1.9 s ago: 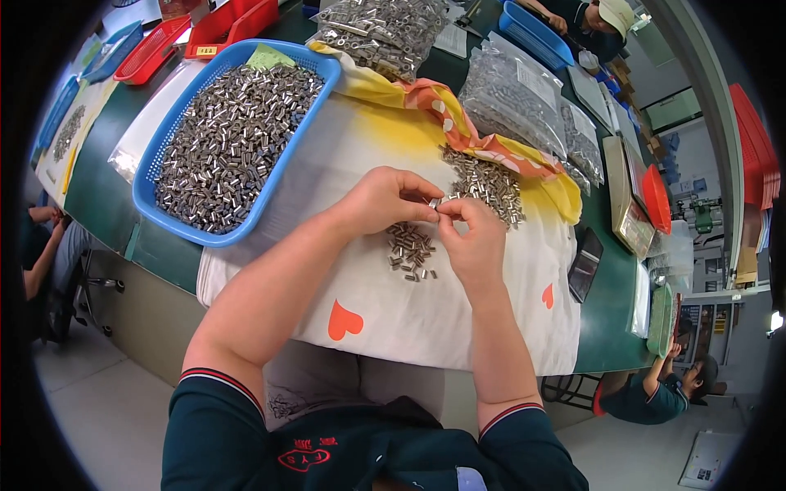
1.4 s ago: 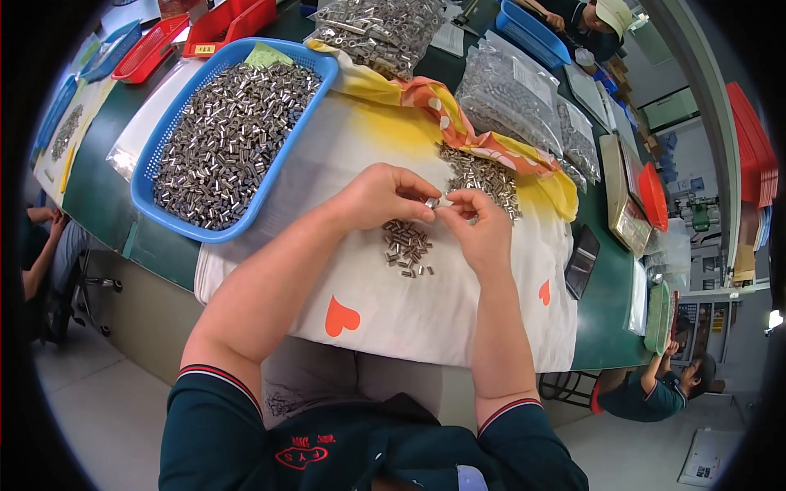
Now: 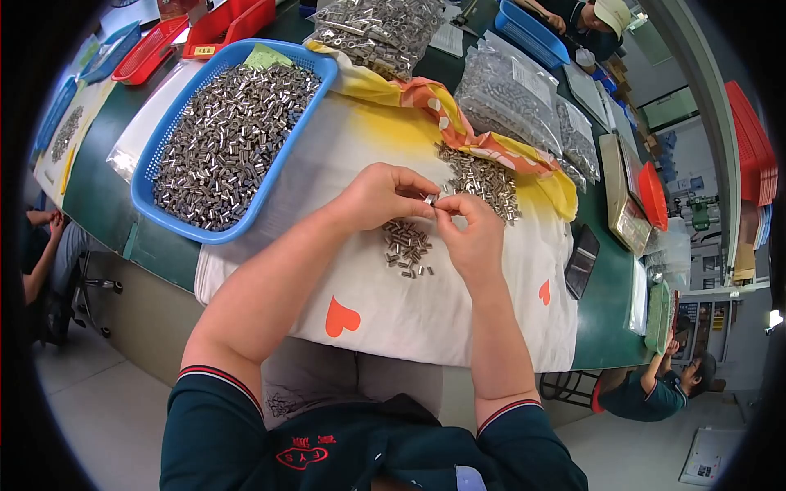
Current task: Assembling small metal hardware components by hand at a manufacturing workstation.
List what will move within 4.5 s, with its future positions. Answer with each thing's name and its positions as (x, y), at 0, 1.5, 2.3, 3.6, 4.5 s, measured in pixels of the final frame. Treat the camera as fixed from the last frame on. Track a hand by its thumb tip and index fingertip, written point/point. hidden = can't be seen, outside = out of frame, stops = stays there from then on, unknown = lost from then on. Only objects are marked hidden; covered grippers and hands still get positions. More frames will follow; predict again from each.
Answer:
round steel ring gauge: (431, 199) (411, 206) (399, 174) (406, 205) (442, 247)
left hand: (425, 211)/(431, 192) (407, 215)/(416, 196) (382, 162)/(391, 162) (399, 208)/(405, 204) (379, 234)/(382, 222)
right hand: (442, 213)/(443, 208) (421, 213)/(426, 208) (423, 194)/(425, 177) (403, 229)/(406, 197) (428, 264)/(438, 232)

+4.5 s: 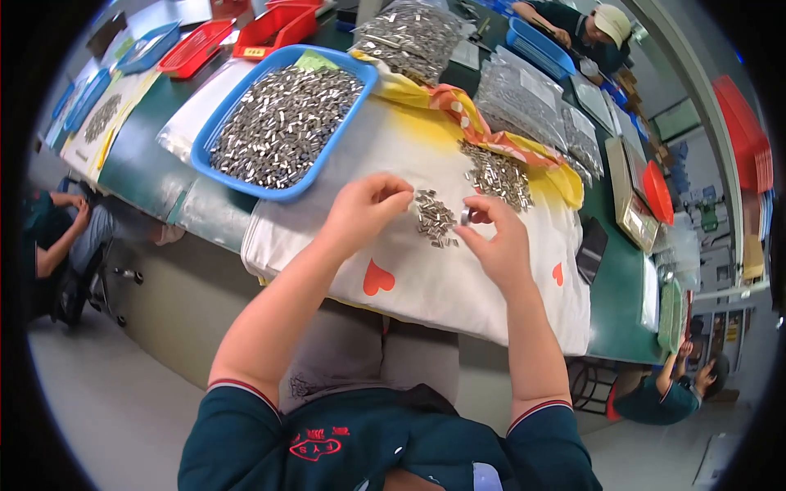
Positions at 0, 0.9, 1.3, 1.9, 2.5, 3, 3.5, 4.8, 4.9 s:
round steel ring gauge: (465, 217) (507, 270) stops
white and yellow cloth with hearts: (424, 227) (424, 227) (424, 227) (424, 227) (430, 243) (421, 236) (416, 228) (419, 241) (426, 238)
left hand: (413, 208)/(414, 200) (363, 303)/(431, 217) (488, 450)/(526, 323) (280, 287)/(267, 269) (272, 291)/(296, 274) (256, 295)/(274, 233) (235, 269)/(268, 225) (208, 293)/(275, 254) (202, 303)/(273, 265)
right hand: (454, 233)/(462, 205) (377, 384)/(381, 300) (625, 358)/(639, 210) (325, 351)/(315, 318) (320, 321)/(298, 281) (258, 290)/(253, 223) (269, 325)/(254, 265) (282, 277)/(264, 246) (288, 275)/(272, 244)

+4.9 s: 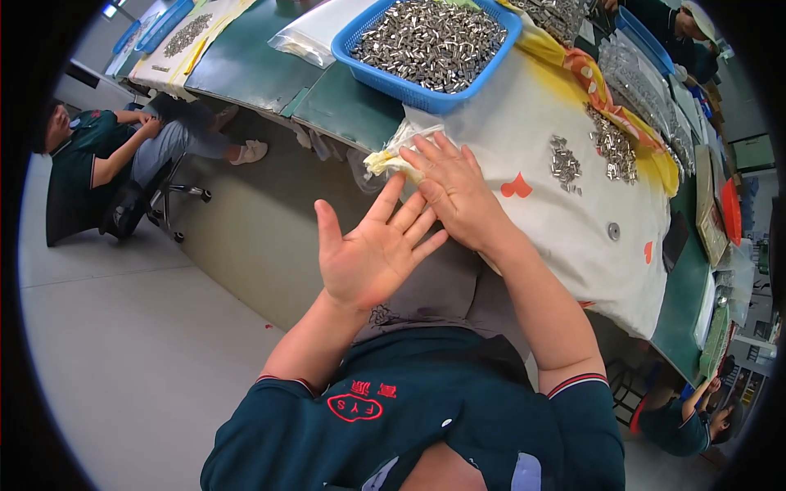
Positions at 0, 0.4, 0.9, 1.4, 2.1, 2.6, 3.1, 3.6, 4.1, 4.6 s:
white and yellow cloth with hearts: (547, 182) (530, 175) stops
handful of small metal sleeves: (565, 164) (565, 164) (565, 164) (565, 164) (550, 168) (551, 179) (551, 196) stops
left hand: (315, 196)/(405, 170) (281, 283)/(309, 255) (501, 299)/(529, 280) (438, 246)/(454, 213) (463, 294)/(475, 278) (459, 282)/(469, 266) stops
right hand: (419, 183)/(403, 151) (439, 269)/(425, 226) (570, 192)/(573, 168) (554, 298)/(561, 273) (537, 166)/(539, 147) (546, 184)/(547, 166) (541, 198)/(544, 184) (555, 193)/(556, 174) (538, 197)/(547, 184) (538, 198)/(548, 192)

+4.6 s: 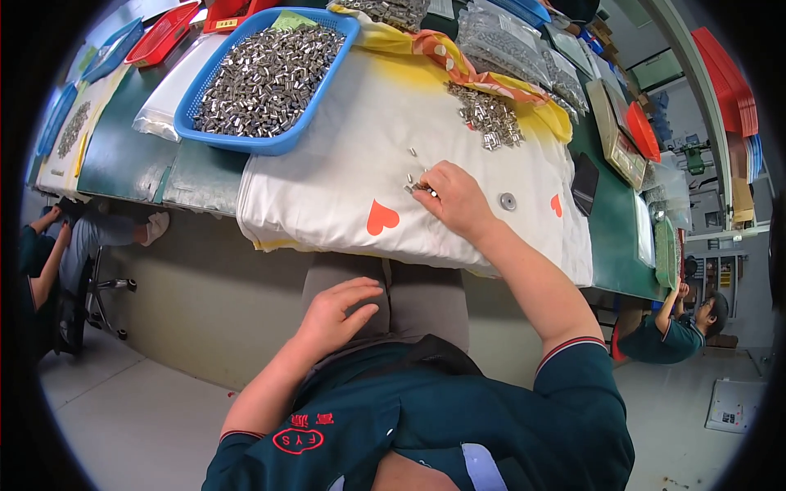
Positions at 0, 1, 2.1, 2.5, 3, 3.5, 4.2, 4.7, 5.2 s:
handful of small metal sleeves: (425, 188) (451, 218) (457, 230) (435, 268) (432, 274) (416, 268) (408, 268) (411, 278) (243, 82)
left hand: (372, 308)/(377, 290) (428, 252)/(446, 256) (443, 247)/(466, 253) (440, 250)/(463, 250) (434, 253)/(453, 258) (414, 244)/(435, 245) (409, 240)/(431, 240) (408, 252)/(425, 260) (234, 49)/(260, 46)
right hand: (420, 195)/(428, 185) (441, 219)/(443, 208) (445, 223)/(449, 216) (440, 270)/(443, 263) (431, 186)/(432, 169) (407, 200)/(411, 186) (416, 259)/(415, 250) (430, 290)/(425, 281) (480, 230)/(478, 220)

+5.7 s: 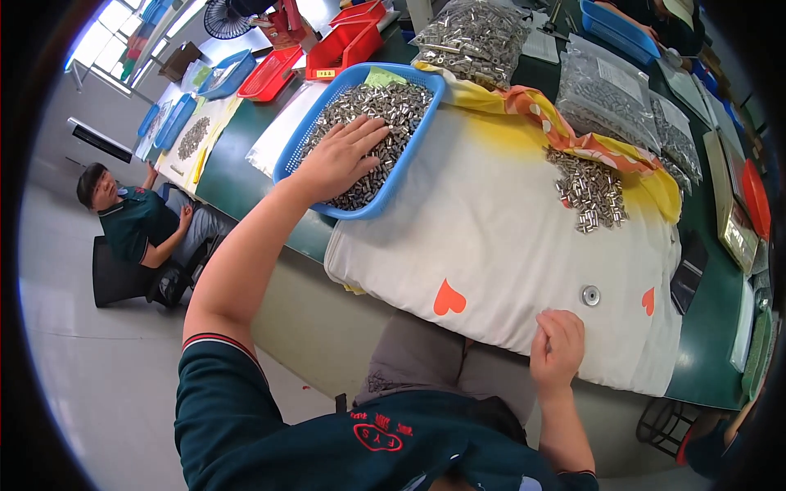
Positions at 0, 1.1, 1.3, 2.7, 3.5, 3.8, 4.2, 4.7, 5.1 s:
round steel ring gauge: (591, 296) (584, 296) (585, 298) (549, 212) (546, 213) (546, 220) (544, 206) (546, 212) (544, 214)
small metal sleeve: hidden hidden hidden (573, 229) (550, 213) (564, 210) hidden hidden hidden
left hand: (373, 157)/(385, 129) (431, 170)/(454, 105) (533, 267)/(554, 228) (541, 219)/(552, 199) (539, 225)/(547, 207) (540, 226)/(551, 209) (538, 216)/(547, 198) (540, 222)/(549, 204) (541, 224)/(549, 207)
right hand: (547, 327)/(543, 318) (586, 301)/(588, 284) (581, 301)/(584, 280) (580, 233)/(579, 227) (557, 223)/(558, 214) (570, 216)/(570, 206) (567, 215)/(568, 211) (558, 220)/(558, 214) (554, 221)/(553, 214)

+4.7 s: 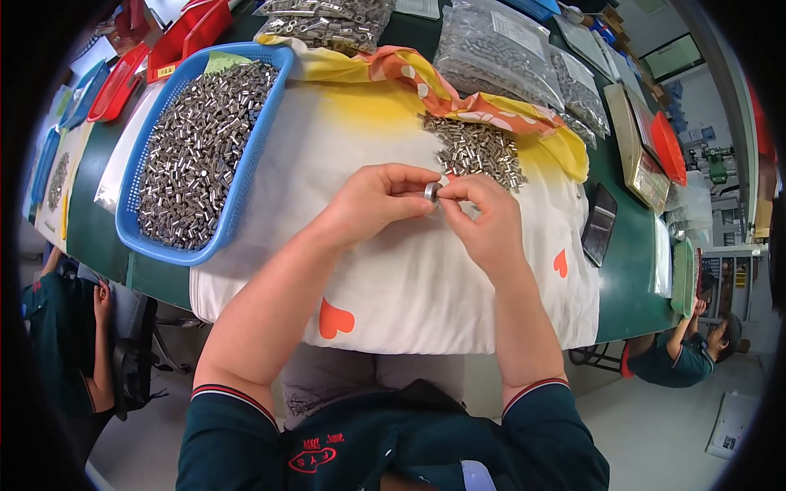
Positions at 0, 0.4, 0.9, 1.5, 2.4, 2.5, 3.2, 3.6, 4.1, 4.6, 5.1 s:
round steel ring gauge: (432, 193) (430, 195) (436, 200) (432, 193) (435, 199) (435, 200) (440, 209) (436, 205) (424, 171) (431, 187) (429, 193)
left hand: (427, 206)/(434, 181) (428, 208)/(434, 185) (433, 213)/(439, 189) (428, 207)/(435, 183) (433, 213)/(442, 191) (433, 213)/(442, 191) (434, 222)/(442, 200) (432, 216)/(439, 196) (423, 186)/(426, 164) (427, 198)/(436, 173) (426, 206)/(431, 182)
right hand: (448, 201)/(448, 195) (444, 202)/(442, 194) (454, 179)/(452, 172) (450, 200)/(447, 192) (453, 208)/(454, 203) (454, 209)/(454, 203) (451, 238)/(454, 234) (475, 195)/(474, 191) (454, 213)/(453, 213) (447, 195)/(444, 185) (445, 201)/(446, 196)

